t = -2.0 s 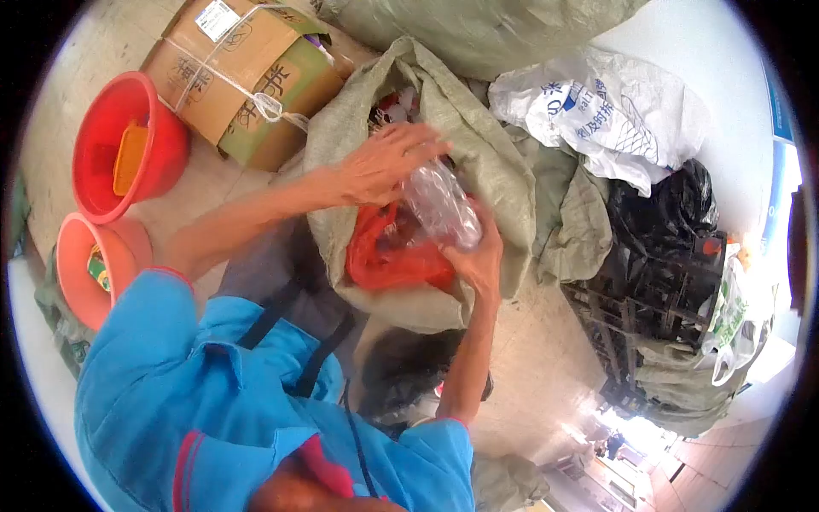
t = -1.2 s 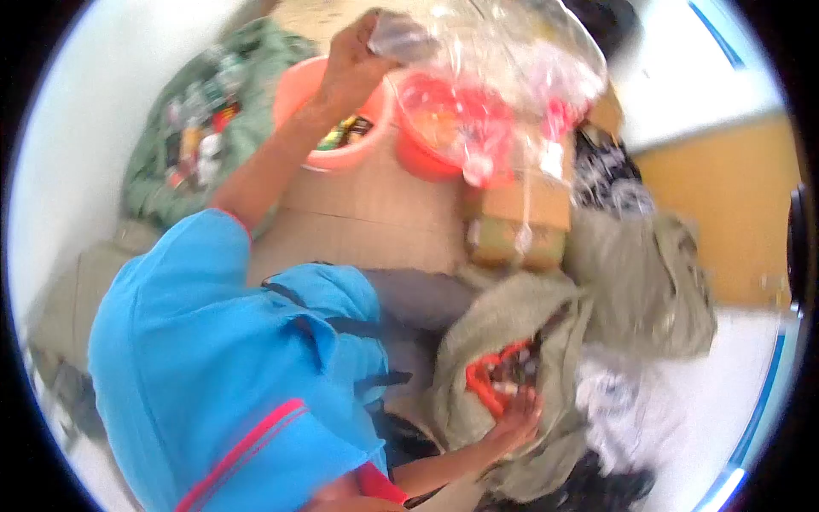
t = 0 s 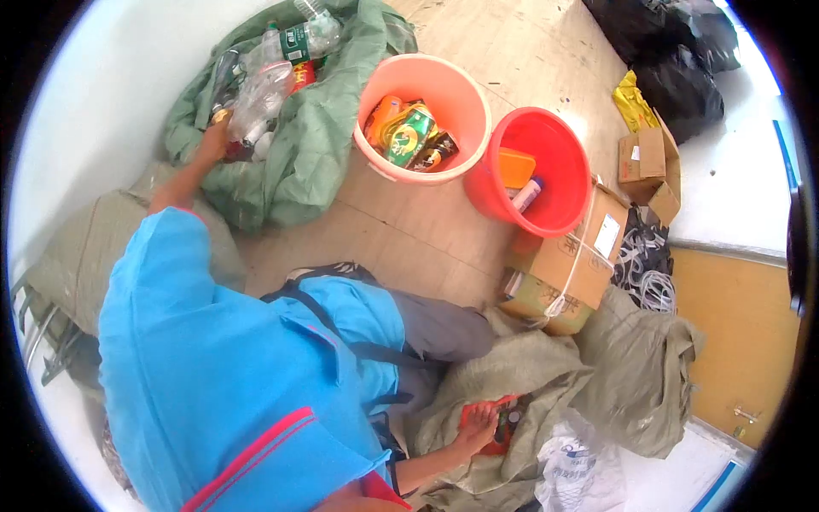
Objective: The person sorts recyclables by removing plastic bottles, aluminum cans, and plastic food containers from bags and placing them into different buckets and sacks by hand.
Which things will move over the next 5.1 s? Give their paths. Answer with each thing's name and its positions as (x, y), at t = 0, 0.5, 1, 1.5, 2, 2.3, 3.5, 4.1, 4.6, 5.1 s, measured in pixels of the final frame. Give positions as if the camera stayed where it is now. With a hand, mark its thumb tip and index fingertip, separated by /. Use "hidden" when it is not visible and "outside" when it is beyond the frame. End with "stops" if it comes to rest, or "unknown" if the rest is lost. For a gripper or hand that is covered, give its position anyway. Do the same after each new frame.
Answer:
green woven sack: (282, 115) (279, 117) (282, 100) (287, 89) (326, 102) (348, 137) (495, 195) stops
black and gold can: hidden hidden hidden hidden hidden hidden (530, 373) (561, 362) (572, 208) (542, 161)
small white plastic bottle: hidden hidden hidden hidden hidden hidden hidden (544, 378) (534, 389) (524, 399)
olive woven sack: (502, 407) (502, 407) (502, 407) (502, 407) (502, 407) (502, 407) (494, 389) (502, 401) stops
left hand: (229, 131)/(233, 111) (293, 140)/(286, 133) (355, 62)/(342, 62) outside (437, 60)/(439, 60) (455, 46)/(448, 29) (530, 354)/(539, 339) (567, 361)/(569, 349) (579, 197)/(570, 190) (548, 149)/(540, 147)
right hand: (498, 417)/(491, 408) (486, 418)/(490, 411) (492, 432)/(489, 423) (503, 427)/(501, 418) (493, 441)/(491, 432) (504, 427)/(503, 425) (520, 382)/(523, 384) (538, 384)/(532, 383) (529, 362)/(530, 368) (532, 394)/(524, 394)

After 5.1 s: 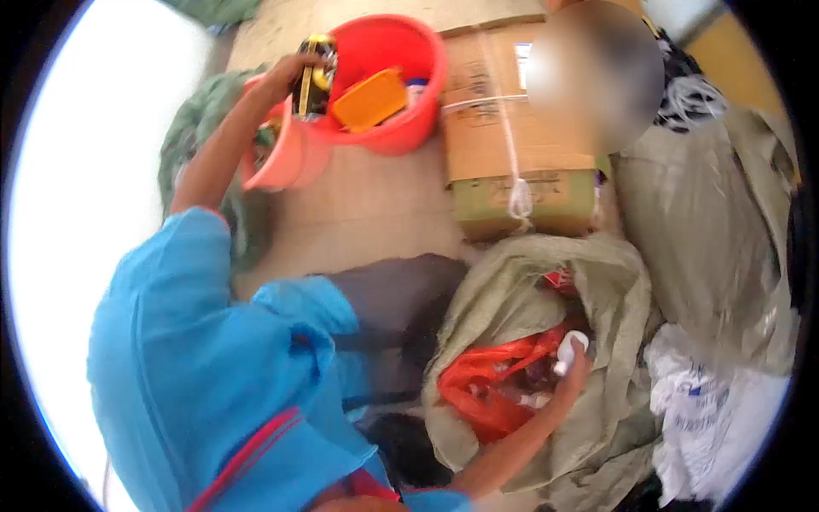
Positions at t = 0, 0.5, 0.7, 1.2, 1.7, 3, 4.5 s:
black and gold can: (315, 78) (217, 144) (252, 134) (247, 141) stops
small white plastic bottle: (569, 351) (543, 385) (504, 389) (399, 332) (218, 202) hidden hidden
red plastic bag: (499, 381) (499, 381) (499, 381) (499, 381) (499, 381) (482, 400) (476, 347)
olive woven sack: (537, 358) (537, 358) (537, 358) (537, 358) (537, 358) (522, 382) (512, 366)
left hand: (320, 62)/(324, 65) (225, 129)/(224, 134) (251, 127)/(244, 125) (367, 310)/(393, 288) (202, 201)/(214, 189) (465, 415)/(484, 405) (445, 315)/(450, 318)
right hand: (575, 339)/(574, 341) (553, 376)/(548, 368) (519, 386)/(517, 371) (435, 332)/(400, 310) (277, 250)/(287, 253) (415, 414)/(422, 408) (469, 395)/(493, 403)

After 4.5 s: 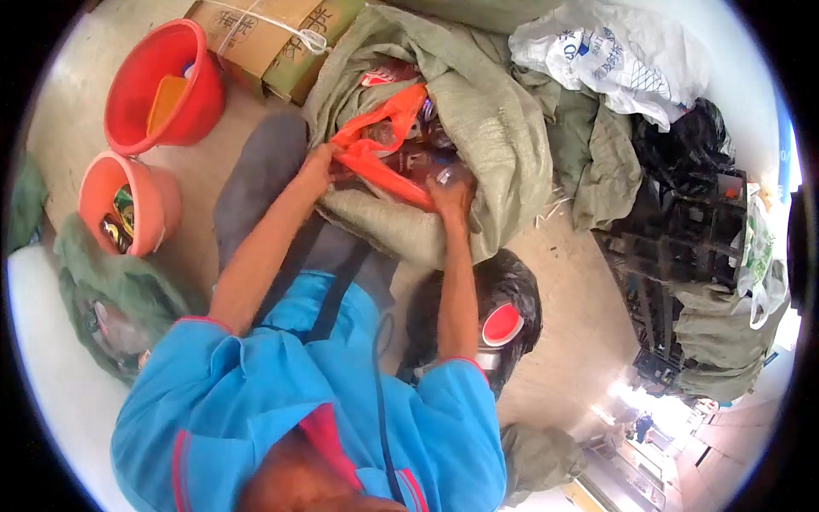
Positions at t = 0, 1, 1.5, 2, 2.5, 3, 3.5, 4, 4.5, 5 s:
clear plastic jar with blue label: (447, 173) (363, 143) (170, 186) (102, 267) (407, 253) (479, 359) (485, 362) stops
red plastic bag: (388, 145) (380, 159) (362, 165) (379, 159) (411, 176) (411, 176) (411, 176) (416, 171) (455, 158) (435, 149)
olive woven sack: (429, 134) (428, 144) (428, 144) (428, 144) (428, 144) (432, 154) (433, 147) (434, 144) (447, 146) (445, 138)
left hand: (341, 145)/(349, 148) (355, 139)/(359, 120) (169, 175)/(179, 154) (92, 275)/(94, 251) (386, 244)/(391, 208) (393, 230)/(400, 210) (401, 261)/(402, 246) (403, 203)/(399, 186) (381, 159)/(386, 143) (382, 119)/(371, 110)
right hand: (426, 177)/(451, 169) (356, 167)/(379, 139) (338, 148)/(355, 128) (390, 156)/(401, 147) (388, 288)/(436, 253) (459, 344)/(469, 361) (483, 268)/(485, 260) (429, 198)/(442, 177) (548, 165)/(547, 157) (497, 147)/(527, 135)

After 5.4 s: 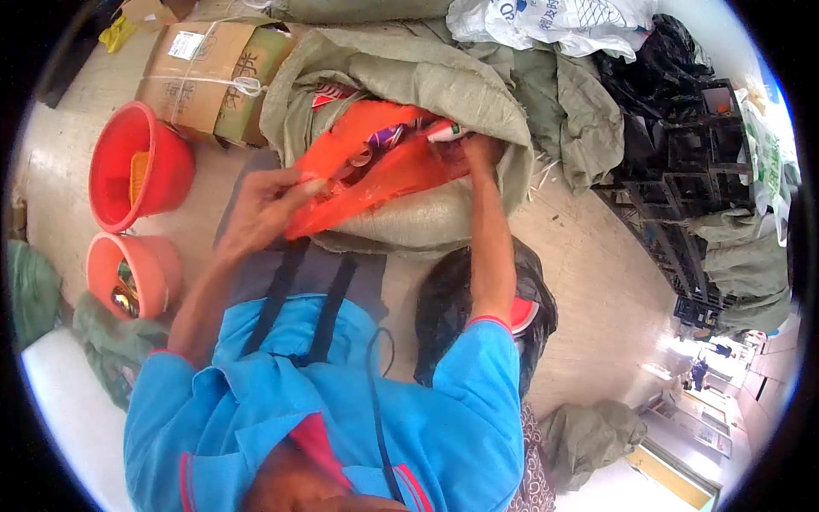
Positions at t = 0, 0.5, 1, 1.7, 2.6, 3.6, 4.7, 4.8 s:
red plastic bag: (374, 164) (367, 177) (350, 190) (363, 190) (350, 186) (330, 183) (354, 176) (353, 176)
white bottle with green label: (447, 132) (459, 145) (409, 198) (440, 180) (482, 132) (465, 204) (496, 194) (458, 196)
left hand: (312, 185)/(311, 193) (256, 237)/(260, 236) (234, 211)/(241, 206) (249, 212)/(256, 218) (248, 250)/(254, 256) (242, 172)/(251, 177) (375, 210)/(382, 193) (375, 210)/(381, 194)
right hand: (455, 130)/(478, 112) (490, 103)/(502, 92) (408, 186)/(422, 156) (430, 184)/(453, 160) (467, 102)/(488, 104) (440, 179)/(450, 165) (481, 160)/(500, 162) (441, 156)/(457, 155)

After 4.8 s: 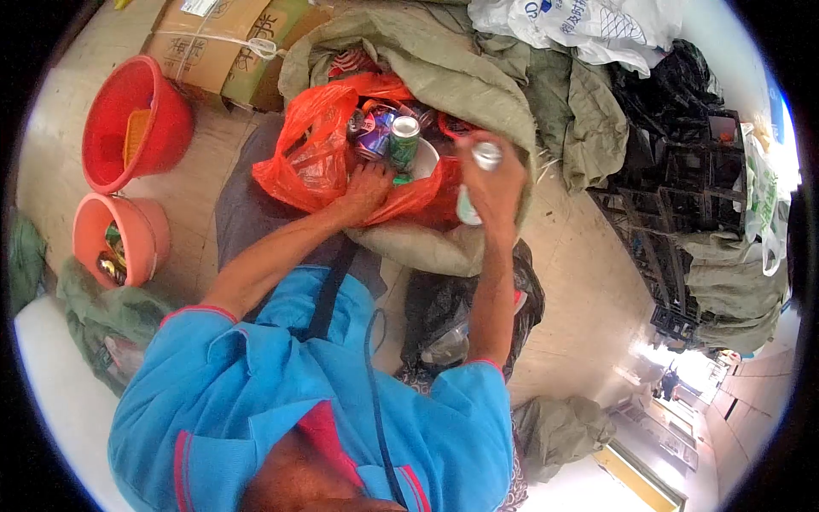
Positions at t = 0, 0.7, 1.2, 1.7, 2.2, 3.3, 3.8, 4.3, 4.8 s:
red plastic bag: (365, 151) (362, 152) (357, 148) (309, 175) stops
white bottle with green label: (476, 183) (473, 202) (486, 223) (465, 235) (434, 210) (326, 140) (334, 137) (358, 141) (364, 150)
white plastic bowl: (421, 160) (443, 172) (474, 159) (418, 181) (367, 200) (283, 187) (159, 176) (144, 184) (150, 178)
green soda can: (403, 142) (403, 142) (386, 172) hidden hidden hidden hidden hidden hidden
left hand: (382, 187)/(389, 172) (373, 180)/(377, 149) (375, 185)/(380, 159) (404, 186)/(404, 148) (378, 185)/(379, 146) (303, 178)/(308, 142) (172, 190)/(185, 166) (148, 197)/(161, 179) (147, 195)/(160, 177)
right hand: (466, 143)/(479, 143) (465, 194)/(478, 189) (500, 192)/(507, 195) (471, 203)/(482, 194) (474, 160)/(456, 160) (313, 172)/(345, 128) (314, 138)/(340, 118) (352, 139)/(364, 134) (363, 144)/(360, 140)

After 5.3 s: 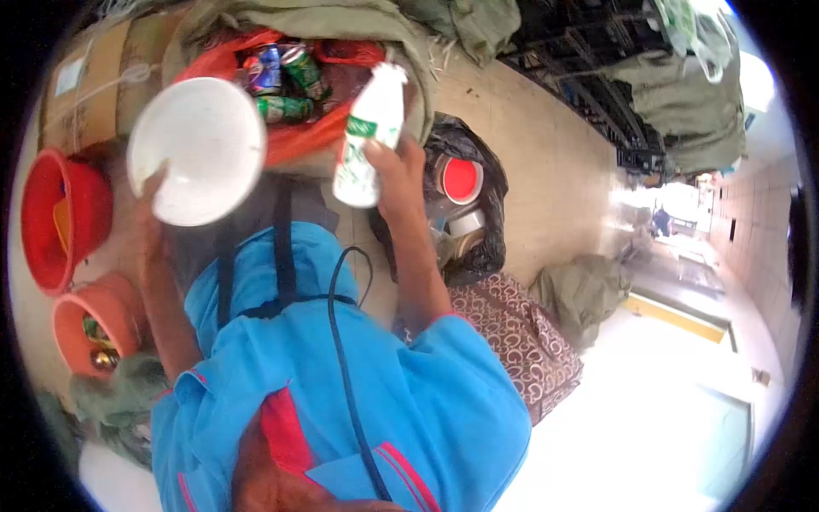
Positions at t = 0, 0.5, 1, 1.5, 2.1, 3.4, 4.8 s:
white bottle with green label: (370, 136) (516, 236) (454, 203) (396, 134) (76, 293) hidden hidden
white plastic bowl: (196, 151) (467, 179) (464, 189) (464, 189) (464, 189) (464, 189) hidden
green soda can: (305, 70) (305, 70) (305, 70) (305, 70) (305, 70) (300, 72) (62, 272)
left hand: (170, 159)/(172, 150) (463, 175)/(443, 171) (420, 164)/(400, 159) (389, 173)/(381, 144) (90, 299)/(89, 290) (138, 423)/(142, 425) (68, 279)/(67, 278)
right hand: (367, 143)/(363, 124) (524, 236)/(511, 222) (457, 201)/(452, 198) (401, 150)/(390, 153) (316, 115)/(318, 111) (295, 83)/(303, 78) (267, 68)/(288, 69)

